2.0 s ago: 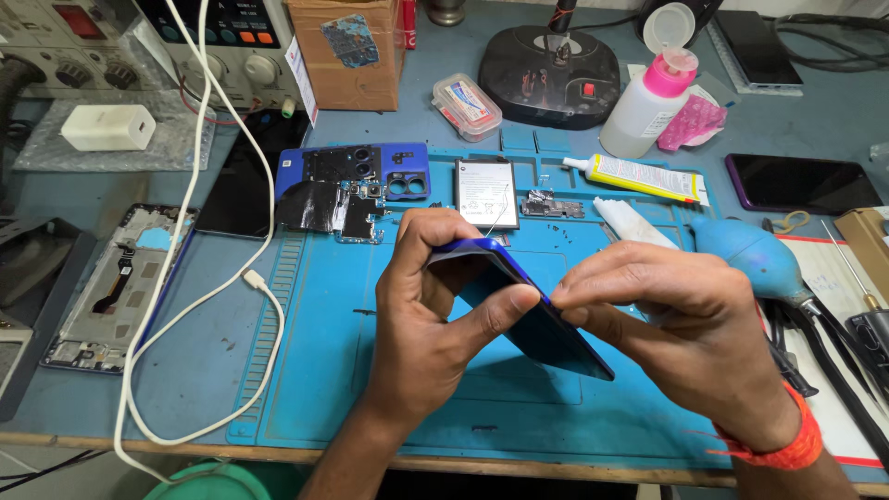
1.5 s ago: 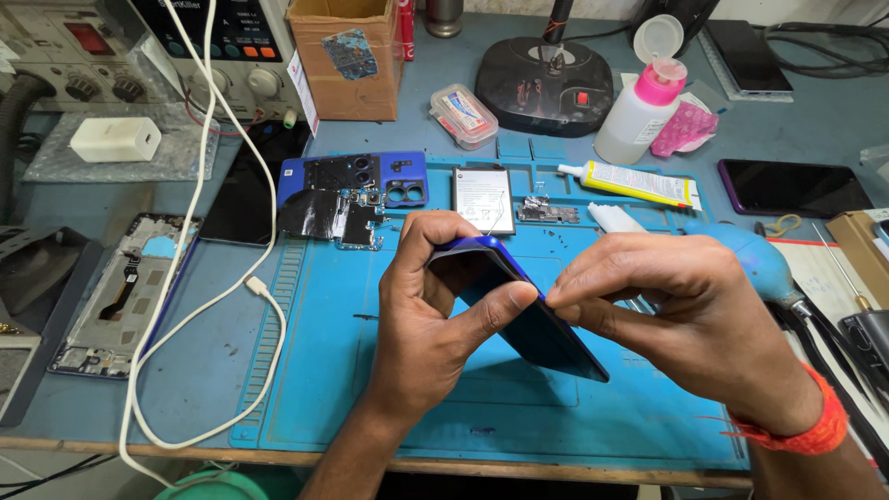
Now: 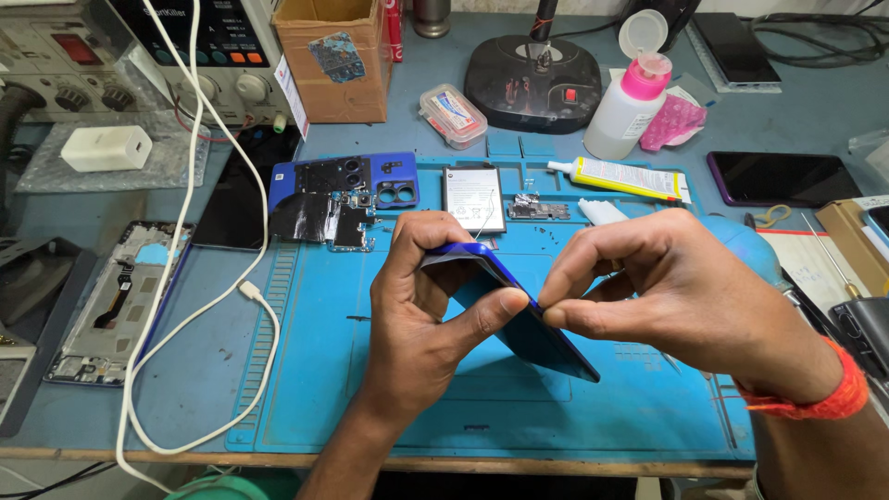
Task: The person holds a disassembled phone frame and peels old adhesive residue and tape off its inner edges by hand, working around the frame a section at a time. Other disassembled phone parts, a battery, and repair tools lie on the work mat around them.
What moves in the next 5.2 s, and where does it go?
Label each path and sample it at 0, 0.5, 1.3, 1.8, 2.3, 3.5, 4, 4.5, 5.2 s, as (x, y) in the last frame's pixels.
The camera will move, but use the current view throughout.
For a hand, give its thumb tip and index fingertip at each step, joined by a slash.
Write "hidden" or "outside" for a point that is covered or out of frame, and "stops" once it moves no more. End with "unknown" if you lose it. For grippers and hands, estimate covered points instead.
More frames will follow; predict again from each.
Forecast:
blue phone frame with orange flex cable: (506, 308) (508, 311) (506, 313) (506, 313) (505, 325) (532, 332) (536, 334) (516, 304) (469, 306)
left hand: (518, 300)/(473, 252) (524, 305)/(476, 253) (524, 308)/(479, 254) (521, 309)/(473, 265) (496, 366)/(455, 311) (511, 397)/(495, 331) (510, 397)/(500, 345) (507, 382)/(460, 279) (472, 329)/(446, 284)
right hand: (555, 319)/(553, 305) (556, 319)/(551, 310) (561, 325)/(546, 311) (564, 327)/(541, 314) (553, 372)/(537, 340) (558, 419)/(532, 372) (561, 423)/(536, 377) (566, 369)/(539, 346) (549, 329)/(531, 318)

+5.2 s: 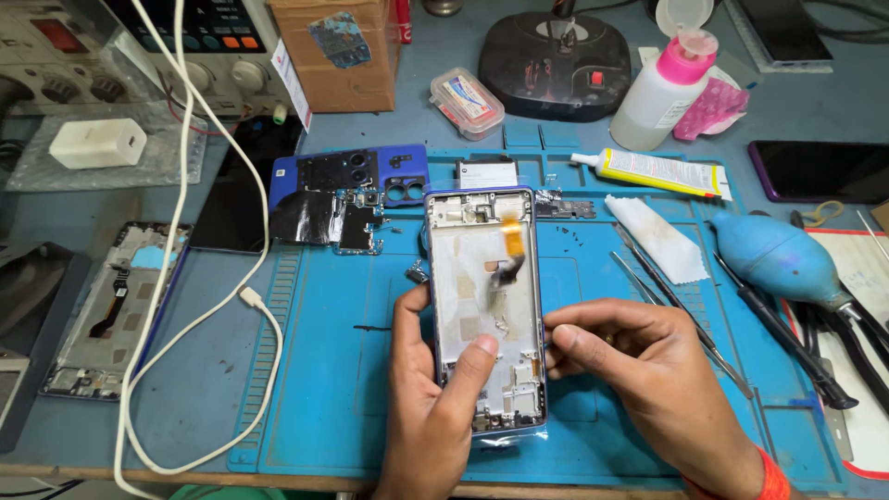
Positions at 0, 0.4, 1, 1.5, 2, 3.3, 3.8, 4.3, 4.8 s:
blue phone frame with orange flex cable: (485, 312) (485, 323) (504, 336) (516, 336) (520, 336) (519, 339) (521, 339) (508, 331) (502, 328)
left hand: (489, 338)/(460, 288) (488, 352)/(451, 295) (505, 372)/(468, 308) (518, 370)/(479, 306) (521, 371)/(485, 307) (520, 375)/(487, 311) (521, 367)/(491, 300) (509, 362)/(479, 299) (501, 355)/(475, 294)
right hand: (570, 336)/(550, 324) (564, 359)/(552, 342) (582, 361)/(577, 357) (597, 349)/(577, 359) (602, 353)/(581, 365) (602, 357)/(581, 371) (603, 359)/(583, 370) (591, 349)/(568, 348) (574, 360)/(572, 340)

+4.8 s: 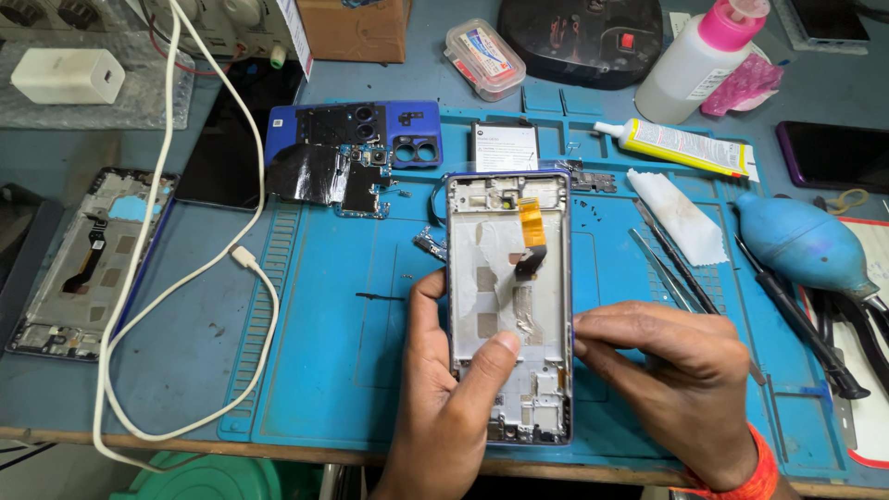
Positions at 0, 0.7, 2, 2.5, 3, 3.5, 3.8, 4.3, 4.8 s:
blue phone frame with orange flex cable: (510, 306) (511, 303) (508, 303) (530, 308) (530, 309) (513, 305) (495, 296) stops
left hand: (509, 333)/(483, 269) (510, 335)/(486, 272) (508, 339)/(478, 272) (526, 353)/(490, 286) (528, 351)/(494, 281) (516, 341)/(481, 277) (503, 332)/(465, 270) stops
right hand: (580, 341)/(581, 320) (588, 346)/(583, 325) (592, 348)/(587, 325) (599, 343)/(589, 344) (593, 346)/(596, 345) (596, 337)/(594, 346) (591, 333)/(599, 339) (578, 354)/(576, 330) (594, 306)/(584, 316)

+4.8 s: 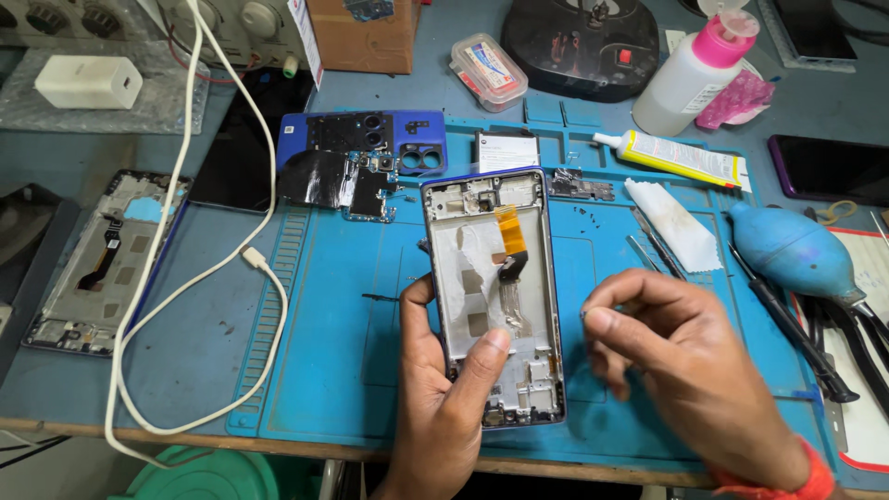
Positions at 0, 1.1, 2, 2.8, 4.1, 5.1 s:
tiny blue power button: (582, 314) (563, 324) (566, 330) (565, 326) hidden hidden
right hand: (592, 310)/(583, 320) (579, 328)/(568, 331) (584, 319)/(562, 317) (579, 335)/(576, 321) (588, 338)/(578, 311) (595, 341)/(585, 325)

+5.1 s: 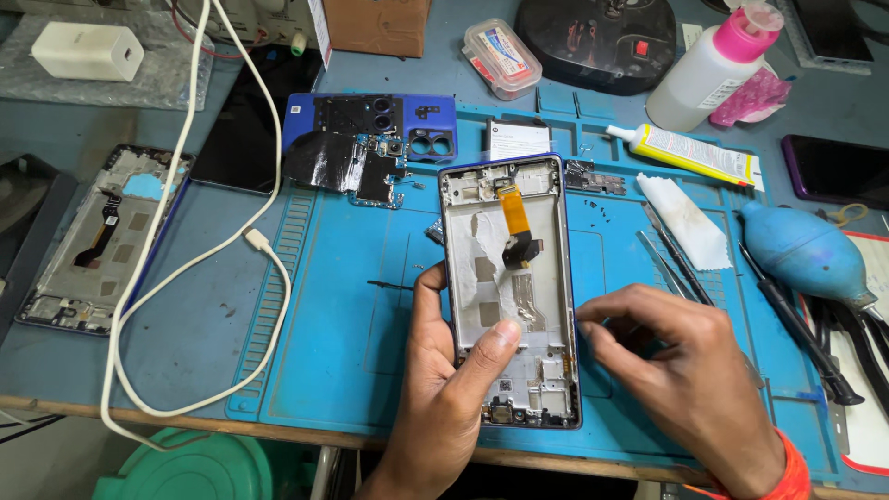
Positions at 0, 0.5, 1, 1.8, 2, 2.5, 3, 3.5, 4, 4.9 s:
left hand: (509, 326)/(487, 260) (508, 328)/(483, 262) (510, 330)/(476, 266) (517, 335)/(483, 269) (518, 336)/(483, 269) (522, 339)/(488, 270) (521, 339)/(489, 274) (510, 332)/(479, 267) (515, 336)/(478, 271) (521, 344)/(487, 274)
right hand: (597, 338)/(588, 322) (592, 328)/(588, 305) (585, 355)/(572, 338) (591, 353)/(580, 344) (588, 354)/(579, 350) (591, 355)/(582, 354) (587, 358)/(581, 357) (581, 373)/(570, 352) (578, 373)/(572, 355) (587, 353)/(577, 349)

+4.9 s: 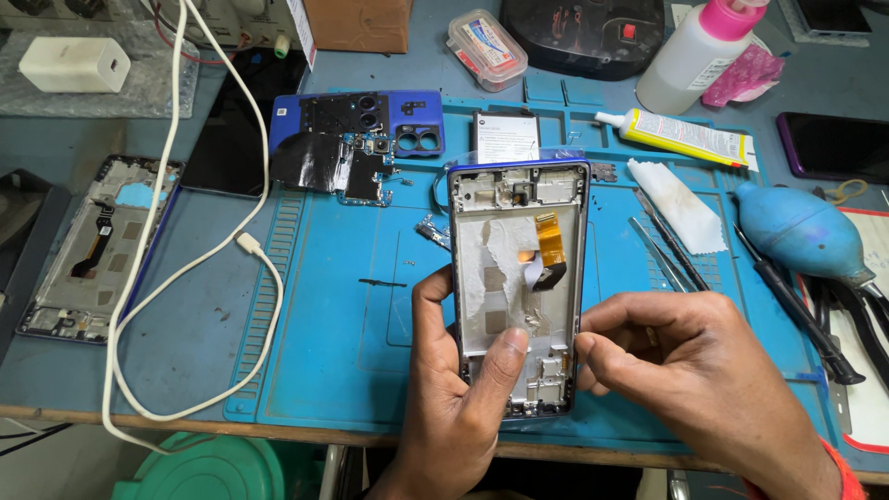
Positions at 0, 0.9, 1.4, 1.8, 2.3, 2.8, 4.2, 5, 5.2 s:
blue phone frame with orange flex cable: (517, 290) (463, 265) (377, 234) (424, 243) (474, 266) stops
thin dark blue volume button: hidden (504, 411) (499, 407) (530, 367) (570, 317) (560, 330) hidden (552, 323) hidden
left hand: (517, 336)/(482, 267) (475, 307)/(434, 249) (396, 281)/(348, 227) (434, 284)/(397, 231) (478, 300)/(446, 243) (471, 303)/(448, 246) (480, 313)/(442, 253) stops
right hand: (586, 342)/(577, 338) (619, 324)/(614, 304) (509, 420)/(505, 399) (532, 412)/(536, 397) (602, 315)/(583, 297) (578, 327)/(573, 310) (568, 342)/(552, 321) (570, 335)/(561, 310) (567, 344)/(555, 317)

